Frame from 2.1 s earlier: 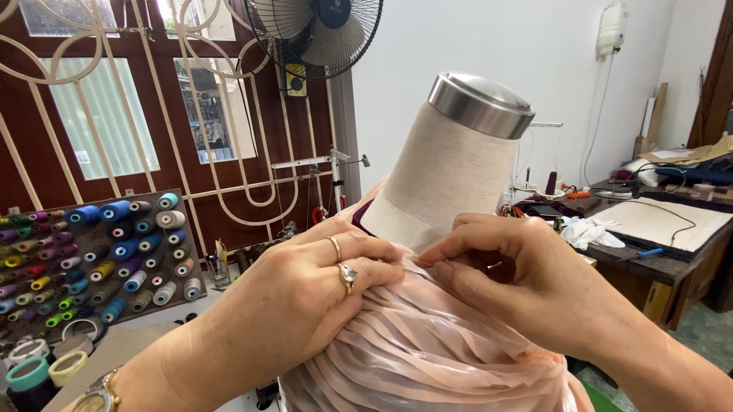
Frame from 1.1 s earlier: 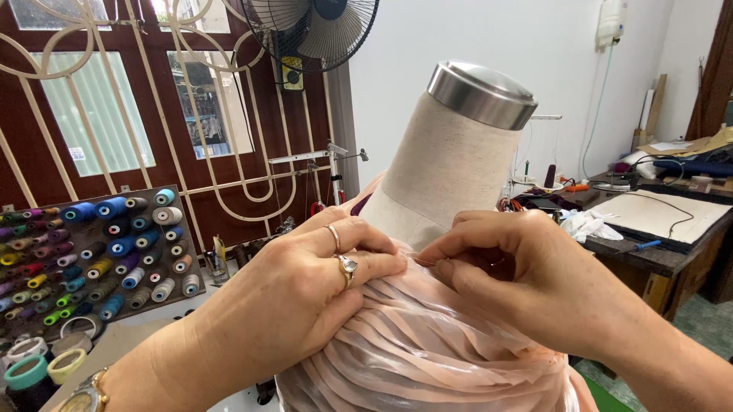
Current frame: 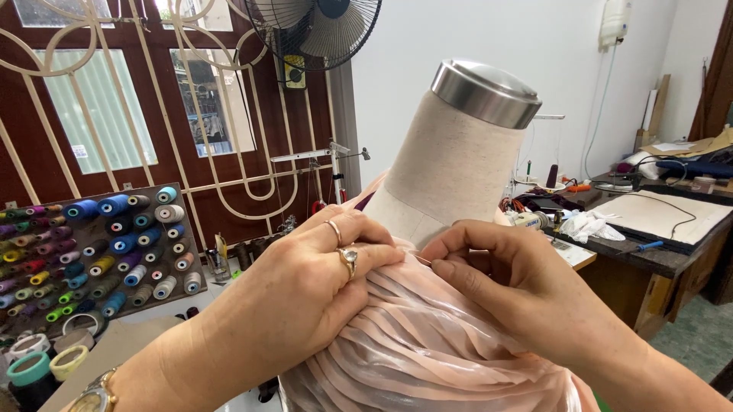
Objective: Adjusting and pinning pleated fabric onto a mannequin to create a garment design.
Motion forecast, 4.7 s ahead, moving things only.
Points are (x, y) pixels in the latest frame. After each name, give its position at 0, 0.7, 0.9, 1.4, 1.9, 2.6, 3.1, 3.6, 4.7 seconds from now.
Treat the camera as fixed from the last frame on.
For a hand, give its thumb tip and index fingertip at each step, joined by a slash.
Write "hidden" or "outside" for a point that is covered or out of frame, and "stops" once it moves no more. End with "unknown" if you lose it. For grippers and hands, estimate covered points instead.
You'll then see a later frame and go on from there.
sewing needle: (421, 260) (416, 258) (417, 258) (427, 262) (394, 233) (386, 233) (401, 234) hidden hidden
pleated peach fabric: (426, 340) (422, 342) (424, 343) (422, 339) (419, 331) (417, 327) (414, 329) (415, 330) (431, 337)
left hand: (369, 271)/(408, 252) (365, 270)/(406, 252) (363, 271)/(407, 245) (356, 275)/(404, 247) (352, 276)/(411, 249) (352, 275)/(412, 251) (354, 276)/(409, 249) (350, 274)/(412, 249) (382, 260)/(407, 249)
right hand: (432, 262)/(415, 273) (422, 260)/(413, 272) (425, 262)/(423, 279) (436, 261)/(441, 288) (407, 226)/(400, 231) (371, 215)/(394, 232) (405, 234)/(413, 261) (394, 180)/(394, 198) unknown

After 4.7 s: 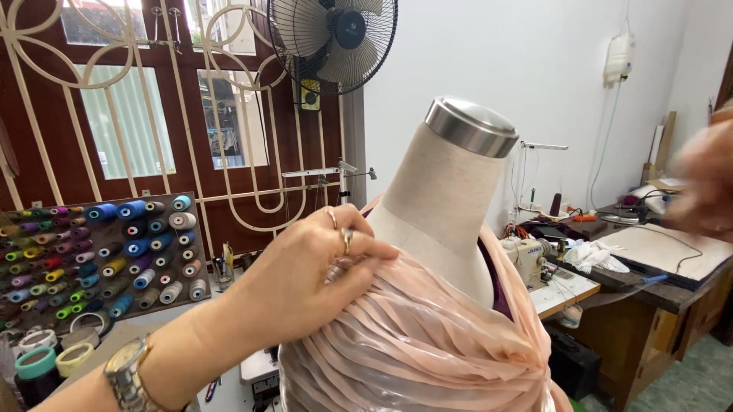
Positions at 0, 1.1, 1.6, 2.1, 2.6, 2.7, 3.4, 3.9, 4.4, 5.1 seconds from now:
sewing needle: hidden (417, 272) (417, 271) (413, 268) (407, 263) (407, 262) (400, 260) (408, 266) (413, 268) (414, 270)
pleated peach fabric: (412, 334) (401, 329) (399, 328) (398, 328) (394, 323) (392, 323) (384, 318) stops
left hand: (374, 264)/(396, 257) (394, 257)/(388, 259) (393, 259)/(387, 258) (385, 252)/(386, 254) (385, 256)/(380, 257) (384, 253)/(379, 256) (378, 258)/(372, 253) (365, 255)/(359, 260) (361, 256)/(361, 262) (379, 257)/(381, 256)

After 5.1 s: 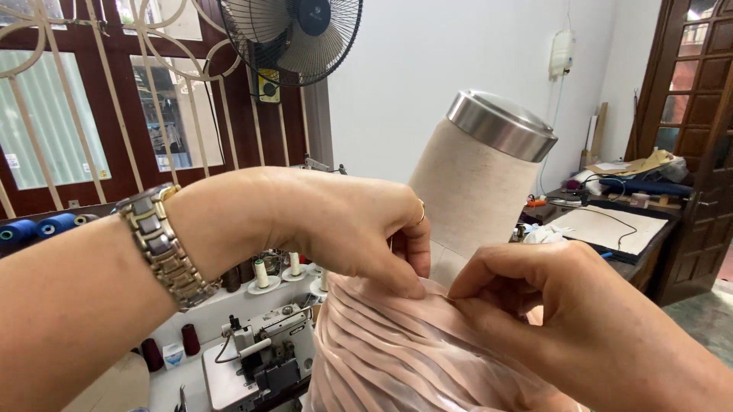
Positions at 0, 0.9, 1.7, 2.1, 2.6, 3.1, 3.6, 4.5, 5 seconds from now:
sewing needle: (444, 298) (445, 301) (440, 301) (437, 301) (427, 296) (429, 294) (415, 292) (386, 287) (388, 276)
pleated peach fabric: (418, 360) (429, 373) (421, 374) (423, 375) (422, 373) (423, 371) (432, 376) (431, 388) (430, 395)
left hand: (416, 293)/(410, 286) (416, 291)/(384, 283) (409, 298)/(406, 309) (389, 318)/(406, 314) (390, 322)/(404, 322) (388, 321)/(404, 318) (377, 333)/(398, 321) (372, 338)/(397, 324) (386, 325)/(394, 329)
right hand: (457, 307)/(458, 336) (460, 310)/(460, 337) (456, 308)/(445, 332) (462, 312)/(443, 327) (445, 304)/(431, 327) (441, 303)/(437, 320) (459, 312)/(448, 313) (388, 282)/(402, 299) (372, 231)/(387, 252)

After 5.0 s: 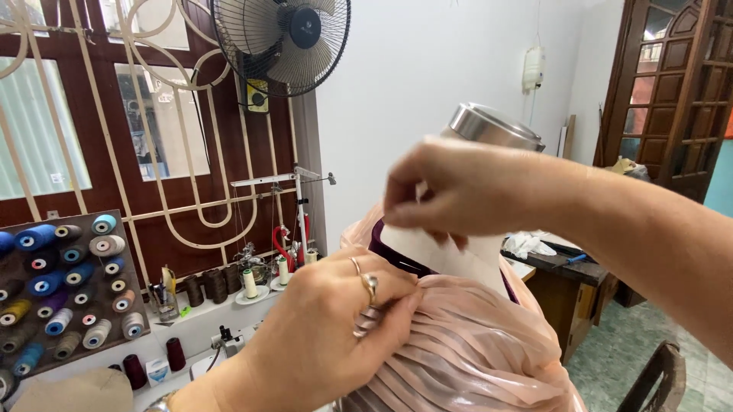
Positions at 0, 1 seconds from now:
sewing needle: (408, 261) (410, 241)

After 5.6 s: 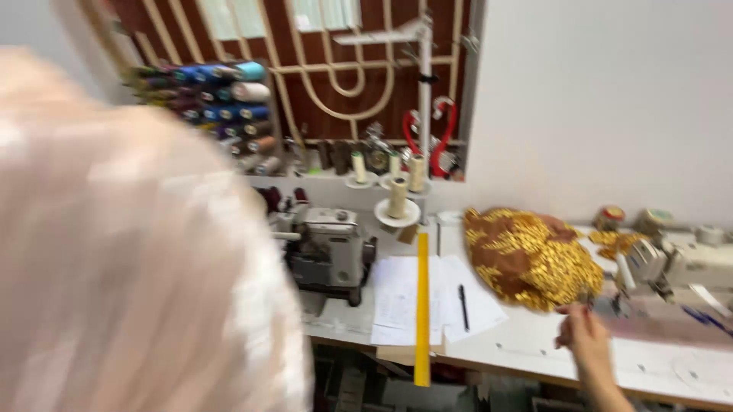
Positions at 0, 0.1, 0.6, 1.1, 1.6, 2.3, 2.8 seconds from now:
red thread snips: (589, 304) (621, 293) hidden hidden hidden hidden hidden
left hand: (80, 58)/(87, 75) outside/(5, 59) unknown
right hand: (573, 307)/(557, 314) (602, 292)/(583, 296) unknown

